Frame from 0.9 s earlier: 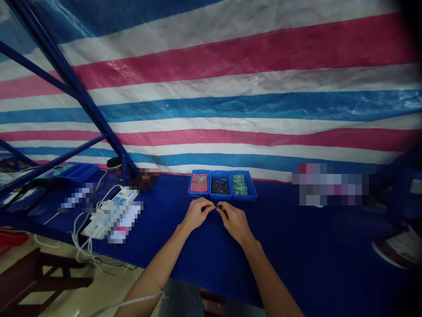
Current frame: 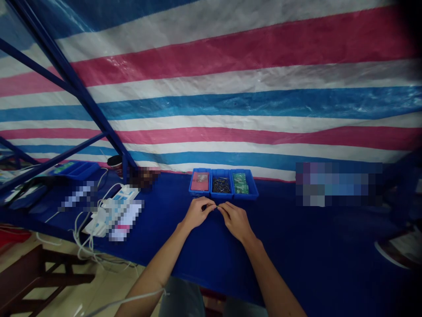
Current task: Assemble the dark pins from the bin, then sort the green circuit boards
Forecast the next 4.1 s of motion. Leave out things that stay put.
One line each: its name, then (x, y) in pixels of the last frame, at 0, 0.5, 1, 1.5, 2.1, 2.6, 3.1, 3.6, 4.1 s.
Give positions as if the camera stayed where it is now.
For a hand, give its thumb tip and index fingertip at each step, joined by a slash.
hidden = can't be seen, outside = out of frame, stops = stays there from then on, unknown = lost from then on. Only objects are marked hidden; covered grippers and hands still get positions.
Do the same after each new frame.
small dark pin: (216, 207) (198, 195) (199, 198) hidden hidden hidden hidden hidden hidden
small dark pin: hidden (225, 198) (228, 195) (222, 200) (215, 206) stops
left hand: (216, 205)/(216, 207) (200, 196)/(201, 197) (197, 201)/(199, 198) (200, 203)/(200, 201) (214, 207)/(214, 205) stops
right hand: (221, 207)/(218, 210) (229, 198)/(225, 200) (230, 198)/(227, 195) (226, 201)/(223, 200) (217, 208)/(215, 206) stops

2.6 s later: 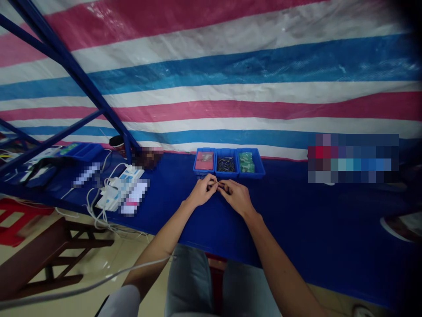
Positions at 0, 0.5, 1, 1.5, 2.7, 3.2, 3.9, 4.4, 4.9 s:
right hand: (220, 187)/(219, 183) (223, 185)/(219, 182) (222, 185)/(219, 184) (221, 185)/(219, 184) (222, 186)/(219, 185) (222, 185)/(219, 183) (224, 185)/(221, 185) (222, 185)/(220, 185) (223, 184)/(224, 192)

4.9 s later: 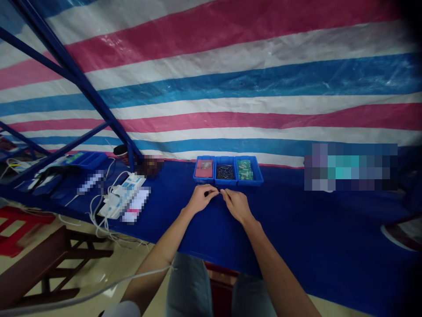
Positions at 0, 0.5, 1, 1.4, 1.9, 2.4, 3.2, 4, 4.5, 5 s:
right hand: (223, 192)/(224, 200) (224, 191)/(221, 192) (224, 191)/(221, 190) (222, 193)/(220, 192) (223, 192)/(219, 189) (224, 191)/(220, 193) (224, 190)/(225, 196) (224, 191)/(219, 192) (224, 190)/(221, 194) (226, 189)/(228, 199)

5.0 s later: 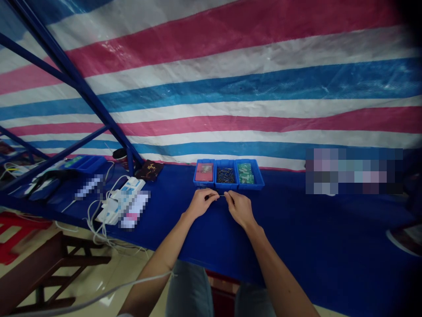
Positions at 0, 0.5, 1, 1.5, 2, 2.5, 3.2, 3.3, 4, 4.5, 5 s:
small dark pin: (221, 195) (213, 192) (211, 190) hidden hidden hidden hidden hidden hidden hidden hidden
small dark pin: hidden (237, 185) (231, 182) (223, 189) (219, 196) stops
left hand: (219, 196)/(220, 198) (213, 192)/(213, 192) (210, 193)/(210, 192) (212, 194)/(212, 194) (213, 195)/(215, 195) (216, 197)/(218, 200) stops
right hand: (226, 193)/(228, 203) (239, 185)/(236, 186) (235, 187)/(230, 183) (226, 193)/(223, 190) (224, 195)/(221, 196) (221, 197)/(217, 196) (220, 197)/(216, 197) (220, 197)/(218, 198) (219, 196)/(222, 204) (219, 196)/(220, 197) (221, 196)/(218, 198)

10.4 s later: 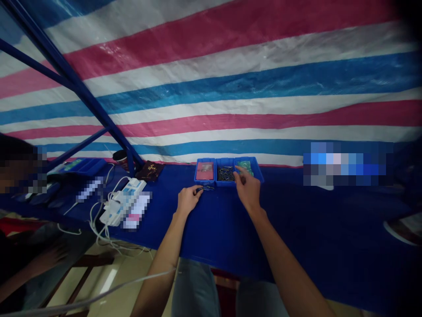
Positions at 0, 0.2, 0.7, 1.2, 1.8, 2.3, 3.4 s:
small dark pin: (233, 171) (234, 179) (221, 192) (225, 193) (222, 192) (221, 192) (219, 194)
left hand: (202, 190)/(202, 187) (202, 191)/(203, 190) (217, 193)/(220, 194) (225, 190)/(224, 191) (219, 191)/(225, 190) (222, 196)/(223, 189) (219, 191)/(216, 201)
right hand: (236, 173)/(235, 168) (237, 182)/(234, 180) (226, 193)/(221, 193) (224, 193)/(222, 196) (224, 191)/(222, 193) (222, 194)/(222, 198) (222, 195)/(219, 197)

